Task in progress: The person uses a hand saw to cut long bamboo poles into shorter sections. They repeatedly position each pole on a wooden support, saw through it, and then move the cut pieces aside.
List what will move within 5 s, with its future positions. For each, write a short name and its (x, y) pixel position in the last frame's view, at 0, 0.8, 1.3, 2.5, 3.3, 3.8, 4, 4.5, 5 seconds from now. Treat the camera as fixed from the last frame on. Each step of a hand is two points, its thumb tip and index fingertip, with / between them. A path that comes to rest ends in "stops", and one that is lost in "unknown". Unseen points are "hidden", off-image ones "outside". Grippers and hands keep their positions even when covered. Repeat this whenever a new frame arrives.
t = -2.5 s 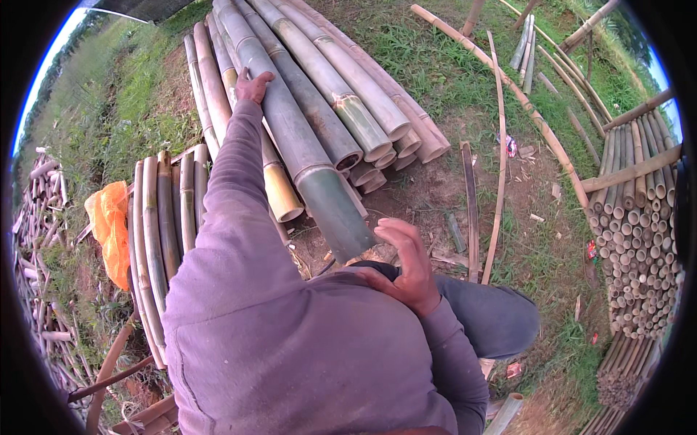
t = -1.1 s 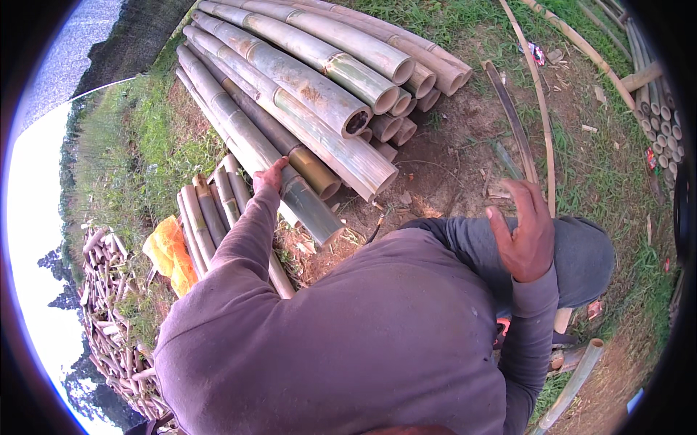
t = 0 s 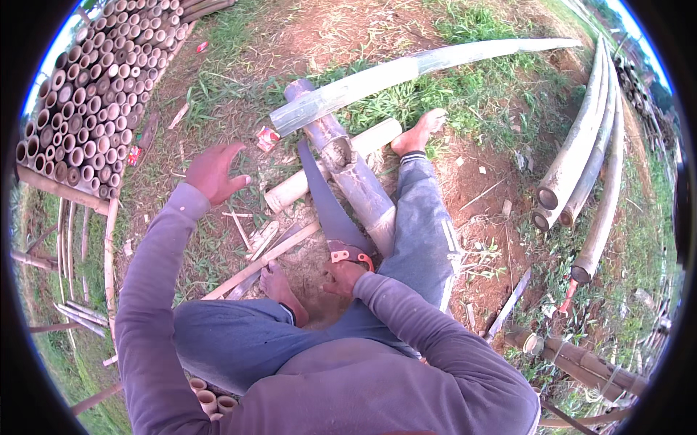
long green bamboo pole: (419, 65) (375, 82) (202, 239) (187, 252) (200, 244) (200, 244) (200, 244) (200, 244) (239, 226)
thin bamboo measuring strip: (259, 263) (259, 263) (259, 263) (200, 307) (189, 301) (171, 294) (171, 293) (178, 275) (192, 234)
left hand: (242, 180)/(238, 142) (212, 212)/(204, 168) (126, 344)/(106, 352) (179, 306)/(174, 327) (175, 304)/(181, 303) (160, 295)/(164, 293) (161, 293)/(165, 291) (159, 293)/(162, 289) (206, 248)/(195, 235)
right hand: (323, 288)/(326, 272) (340, 227)/(341, 220) (352, 129)/(336, 132) (254, 226)/(231, 202) (300, 245)/(280, 230) (275, 241)/(260, 228) (275, 241)/(260, 229) (266, 233)/(249, 219) (254, 215)/(244, 203)

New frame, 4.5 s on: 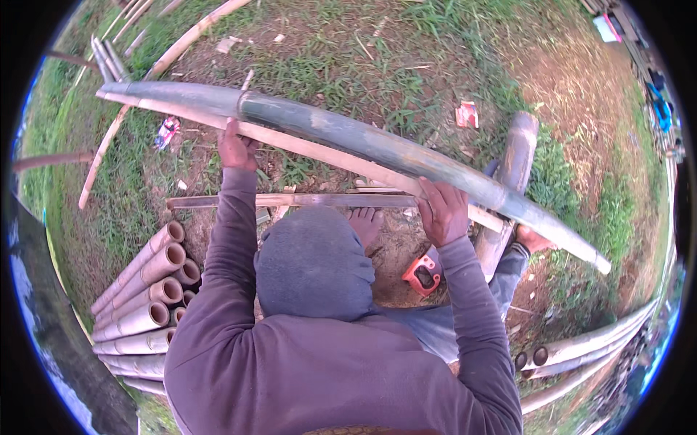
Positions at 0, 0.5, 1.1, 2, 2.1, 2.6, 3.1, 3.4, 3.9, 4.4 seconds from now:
long green bamboo pole: (348, 135) (385, 155) (414, 161) (422, 158) (420, 158) (418, 158) (420, 160) (417, 163) (416, 153) (427, 160)
thin bamboo measuring strip: (300, 146) (377, 138) (397, 149) (377, 144) (375, 143) (376, 143) (376, 140) (371, 142) (262, 174) (262, 174)
hand saw with orange handle: (429, 268) (429, 268) (437, 244) (498, 340) (508, 335) (502, 280) (507, 254) (485, 287) (511, 244) (506, 246)
left hand: (231, 119)/(235, 116) (344, 143)/(349, 121) (341, 137)/(350, 120) (341, 130)/(347, 115) (341, 132)/(346, 117) (344, 132)/(350, 117) (343, 131)/(349, 116) (341, 135)/(347, 120) (334, 171)/(346, 149) (389, 167)/(408, 138)
right hand: (419, 202)/(423, 179) (420, 172)/(426, 156) (401, 269)/(405, 265) (483, 376)/(486, 372) (490, 376)/(494, 367) (477, 302)/(496, 293) (483, 278)/(499, 269) (465, 314)/(480, 304) (490, 264)/(504, 255) (487, 281)/(500, 271)

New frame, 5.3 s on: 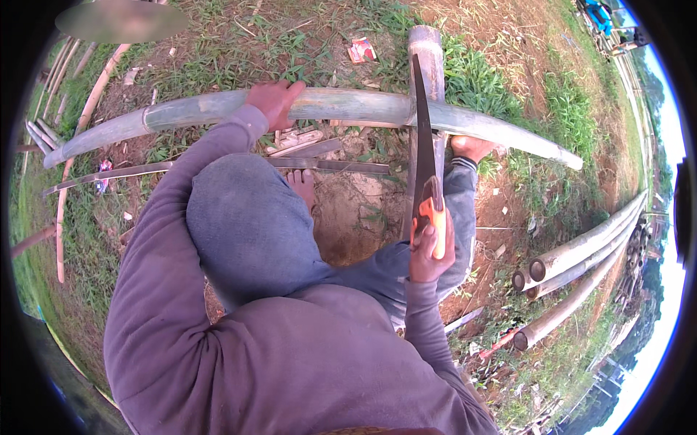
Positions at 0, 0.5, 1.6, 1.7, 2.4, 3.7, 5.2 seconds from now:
long green bamboo pole: (318, 103) (348, 107) (336, 105) (329, 106) (326, 98) stops
hand saw with orange handle: (427, 174) (425, 210) (426, 221) (422, 197) (428, 133) (424, 193) (427, 124)
left hand: (288, 122)/(298, 89) (281, 124)/(288, 90) (269, 128)/(279, 92) (277, 124)/(288, 88) (287, 117)/(298, 81) (300, 116)/(308, 86) (300, 116)/(311, 83)
right hand: (432, 224)/(442, 207) (425, 263)/(440, 243) (420, 263)/(436, 244) (426, 245)/(442, 226) (435, 173)/(443, 159) (430, 244)/(443, 227) (427, 160)/(434, 149)

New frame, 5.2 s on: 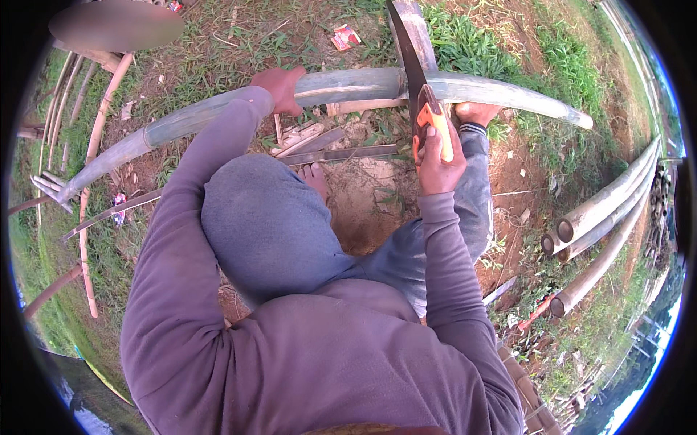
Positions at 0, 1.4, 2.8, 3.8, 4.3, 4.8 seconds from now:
hand saw with orange handle: (420, 96) (418, 82) (426, 165) (415, 101) (420, 78) (418, 107)
left hand: (295, 115)/(299, 81) (315, 103)/(317, 71) (307, 105)/(310, 77) (294, 104)/(298, 69) (297, 100)/(303, 69) (301, 101)/(302, 72)
right hand: (428, 132)/(434, 119) (426, 118)/(446, 103) (433, 221)/(451, 200) (423, 141)/(436, 125) (429, 106)/(438, 96) (426, 153)/(438, 139)

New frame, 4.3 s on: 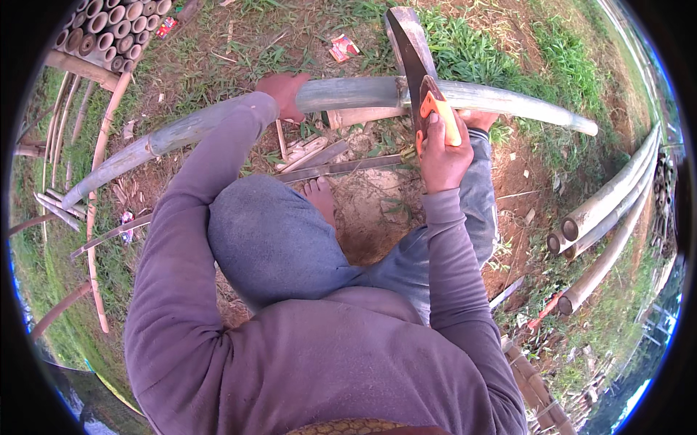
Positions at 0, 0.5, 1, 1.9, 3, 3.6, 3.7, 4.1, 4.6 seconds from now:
hand saw with orange handle: (423, 89) (422, 119) (427, 181) (418, 103) (430, 197) (425, 178) (418, 112) (416, 95) (429, 182)
left hand: (300, 114)/(304, 82) (304, 115)/(304, 86) (299, 118)/(300, 88) (294, 120)/(301, 94) (309, 119)/(311, 88) (308, 119)/(312, 89) (309, 119)/(313, 90) (306, 119)/(313, 96) (317, 117)/(316, 88)
right hand: (432, 118)/(441, 106) (431, 165)/(443, 150) (432, 220)/(446, 201) (427, 136)/(439, 124) (432, 244)/(448, 224) (431, 220)/(445, 202) (426, 164)/(438, 150) (427, 130)/(440, 118) (436, 233)/(453, 213)

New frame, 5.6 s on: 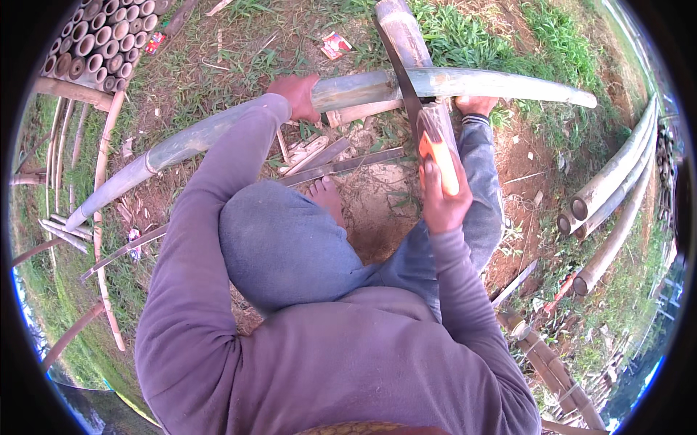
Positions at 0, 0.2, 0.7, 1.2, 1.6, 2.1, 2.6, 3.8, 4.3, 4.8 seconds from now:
long green bamboo pole: (327, 94) (328, 96) (326, 96) (325, 95) (203, 131) (190, 189) (193, 189) (257, 418) (273, 409) hidden
hand saw with orange handle: (420, 117) (434, 174) (432, 178) (429, 186) (391, 155) (381, 183) stops
left hand: (312, 118)/(313, 88) (315, 120)/(316, 89) (312, 120)/(312, 90) (311, 121)/(312, 89) (295, 118)/(294, 82) (251, 153)/(220, 123) (180, 183)/(190, 173) outside (253, 419)/(262, 428) (140, 238)/(125, 220)
right hand: (431, 167)/(443, 150) (440, 211)/(456, 191) (438, 222)/(454, 201) (433, 219)/(448, 200) (392, 196)/(409, 172) (402, 139)/(392, 135) (498, 125)/(474, 117) (280, 429)/(234, 411) (273, 337)/(244, 320) (397, 184)/(394, 181)

